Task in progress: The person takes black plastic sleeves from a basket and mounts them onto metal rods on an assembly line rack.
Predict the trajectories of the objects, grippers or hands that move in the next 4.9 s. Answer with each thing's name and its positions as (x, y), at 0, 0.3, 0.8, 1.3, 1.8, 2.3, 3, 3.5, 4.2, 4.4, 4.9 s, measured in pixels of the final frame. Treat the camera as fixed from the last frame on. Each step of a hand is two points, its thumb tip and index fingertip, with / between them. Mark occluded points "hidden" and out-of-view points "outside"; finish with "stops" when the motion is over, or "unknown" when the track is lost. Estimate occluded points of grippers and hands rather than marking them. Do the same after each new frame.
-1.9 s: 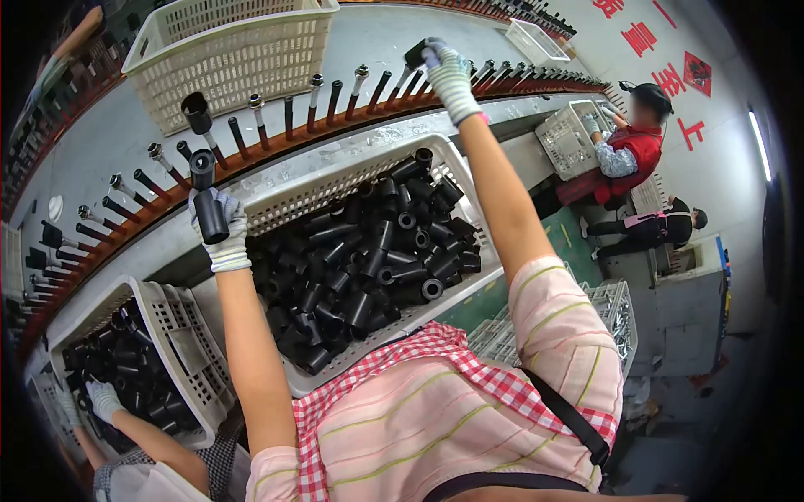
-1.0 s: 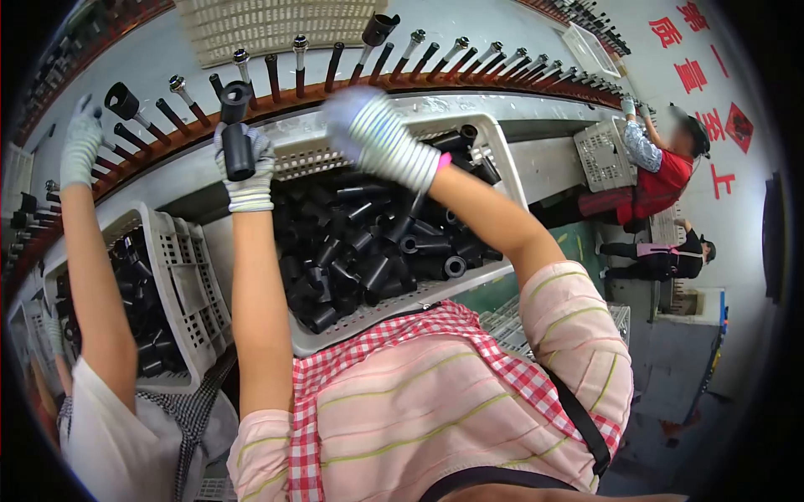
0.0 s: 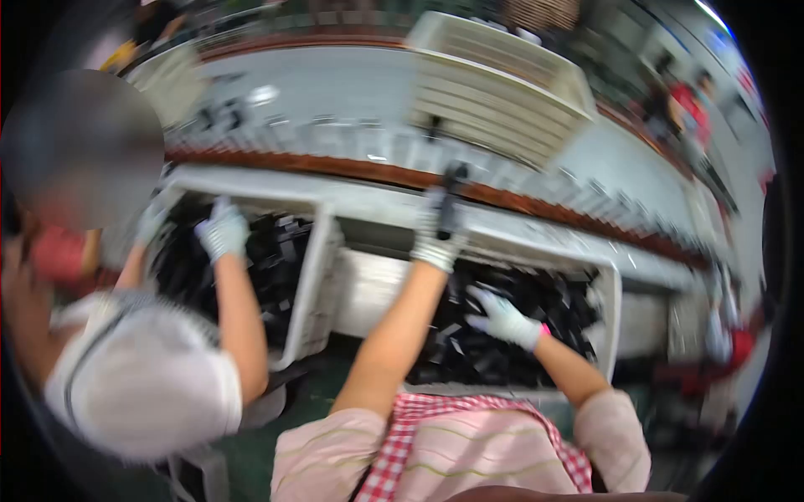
black plastic sleeve: hidden (563, 230) (538, 141) (485, 136) (485, 136) (485, 136) (485, 136) (485, 136) (485, 136) hidden hidden
black plastic sleeve: hidden hidden hidden hidden hidden (611, 182) (453, 133) stops
right hand: (472, 319)/(475, 287) (553, 241)/(565, 221) (533, 151)/(536, 137) (459, 302)/(458, 288) (457, 298)/(445, 282) (593, 164)/(583, 155) (484, 240)/(485, 237) (472, 293)/(471, 279) (542, 151)/(543, 145) (506, 214)/(505, 201) (541, 252)/(543, 246)

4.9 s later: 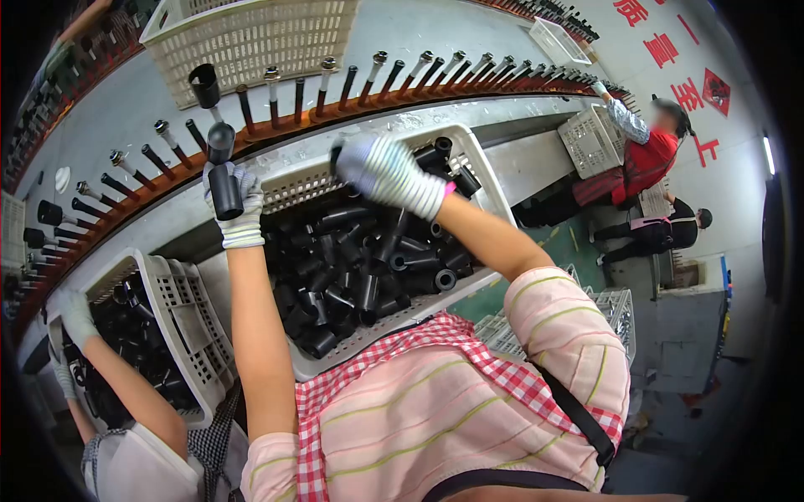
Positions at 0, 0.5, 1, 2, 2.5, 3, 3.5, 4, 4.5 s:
black plastic sleeve: (339, 161) (372, 51) (53, 227) (53, 227) (53, 227) (53, 227) (53, 227) (53, 227) hidden
black plastic sleeve: hidden hidden hidden (392, 52) (322, 63) (35, 234) stops
black plastic sleeve: hidden hidden hidden hidden hidden hidden (413, 44) (360, 49) (360, 49)
right hand: (345, 167)/(344, 159) (375, 46)/(376, 38) (333, 234)/(316, 228) (392, 50)/(393, 42) (316, 62)/(319, 44) (357, 254)/(346, 235) (416, 33)/(418, 31) (325, 195)/(323, 184) (330, 246)/(328, 229)

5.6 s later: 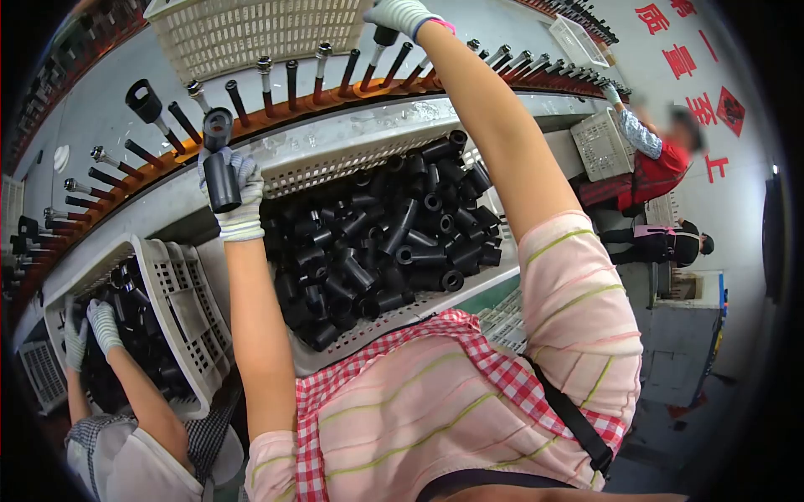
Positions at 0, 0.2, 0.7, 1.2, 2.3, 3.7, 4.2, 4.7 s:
black plastic sleeve: (386, 33) (353, 44) (286, 44) (286, 44) (286, 44) (286, 44) hidden hidden
black plastic sleeve: hidden hidden hidden (456, 39) (302, 47) (100, 136) stops
left hand: (198, 155)/(214, 157) (187, 161)/(202, 168) (200, 152)/(213, 166) (199, 157)/(213, 163) (195, 162)/(209, 174) (189, 164)/(205, 170) stops
right hand: (368, 15)/(377, 14) (331, 24)/(348, 21) (290, 250)/(293, 245) (461, 30)/(464, 29) (294, 43)/(303, 39) (351, 17)/(361, 15) (273, 198)/(266, 188) (319, 242)/(317, 229)

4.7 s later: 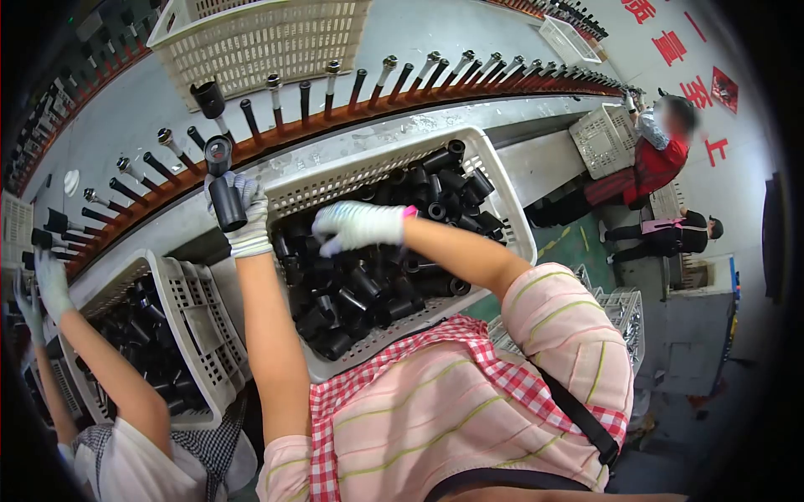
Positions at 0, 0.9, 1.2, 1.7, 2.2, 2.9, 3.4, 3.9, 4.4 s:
black plastic sleeve: hidden hidden hidden (438, 47) (370, 64) (34, 275) stops
black plastic sleeve: hidden hidden hidden hidden hidden hidden (458, 37) (102, 190) (102, 190)
right hand: (328, 254)/(325, 242) (307, 228)/(307, 222) (312, 242)/(313, 231) (434, 36)/(441, 38) (370, 56)/(378, 48) (318, 232)/(316, 219) (458, 34)/(461, 31) (360, 102)/(356, 75) (313, 247)/(315, 238)

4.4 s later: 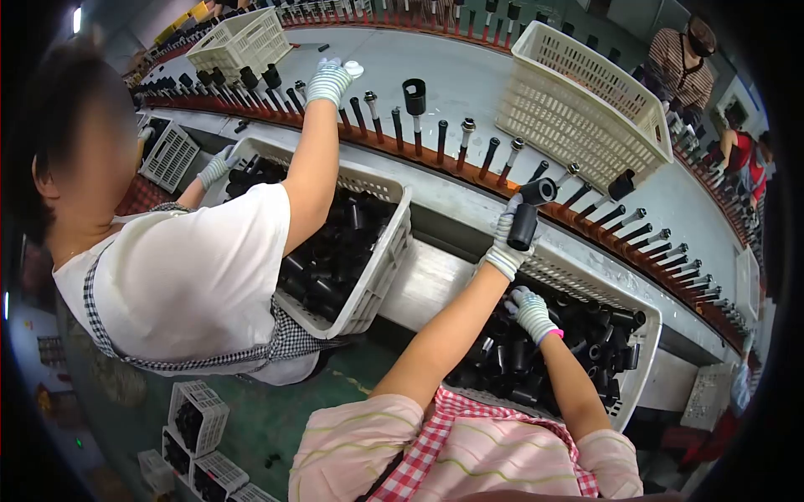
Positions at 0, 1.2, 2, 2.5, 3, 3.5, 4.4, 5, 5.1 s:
pair of black plastic sleeves: (528, 215) (523, 215) (526, 213) (528, 214) (562, 220) (596, 186) hidden hidden hidden
black plastic sleeve: hidden (654, 209) (590, 165) (342, 88) stops
black plastic sleeve: hidden hidden hidden hidden hidden (663, 300) (675, 230) (615, 202) (541, 136)
left hand: (514, 194)/(526, 204) (516, 195)/(520, 212) (516, 192)/(519, 211) (521, 195)/(523, 213) (562, 197)/(561, 196) (605, 186)/(607, 178) (559, 286)/(554, 267) (488, 303)/(488, 302) (493, 300)/(492, 299)
right hand: (508, 303)/(513, 299) (658, 211)/(659, 203) (590, 166)/(596, 157) (502, 332)/(506, 321) (514, 345)/(511, 331) (603, 307)/(606, 295) (664, 224)/(661, 218) (612, 201)/(611, 182) (590, 229)/(593, 209)

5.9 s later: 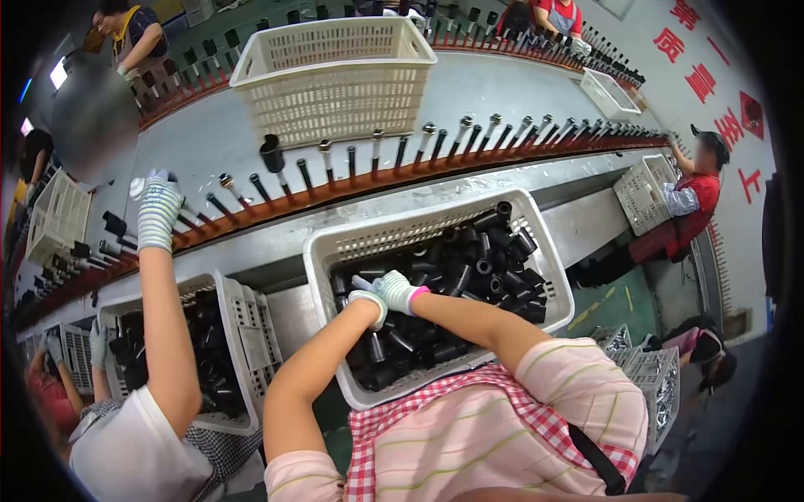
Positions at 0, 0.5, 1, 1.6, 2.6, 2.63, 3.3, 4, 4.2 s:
black plastic sleeve: hidden hidden (373, 119) (299, 143) (155, 199) stops
black plastic sleeve: hidden hidden hidden (475, 107) (369, 124) stops
black plastic sleeve: hidden hidden hidden hidden hidden hidden (496, 107) (433, 115) (433, 115)
black plastic sleeve: hidden hidden hidden hidden hidden hidden (419, 225) (381, 209) (449, 146)
black plastic sleeve: hidden hidden hidden hidden hidden hidden (401, 255) (363, 242) (360, 227)
left hand: (371, 319)/(371, 309) (392, 304)/(394, 296) (366, 117)/(358, 109) (291, 134)/(282, 121) (393, 291)/(385, 290) (394, 285)/(386, 285) (403, 226)/(404, 228) (361, 214)/(372, 218) (348, 197)/(363, 197)
right hand: (375, 296)/(358, 278) (391, 290)/(382, 267) (439, 267)/(432, 243) (476, 107)/(472, 90) (407, 278)/(405, 272) (406, 276)/(404, 270) (509, 107)/(506, 89) (407, 224)/(403, 211) (460, 155)/(455, 148)

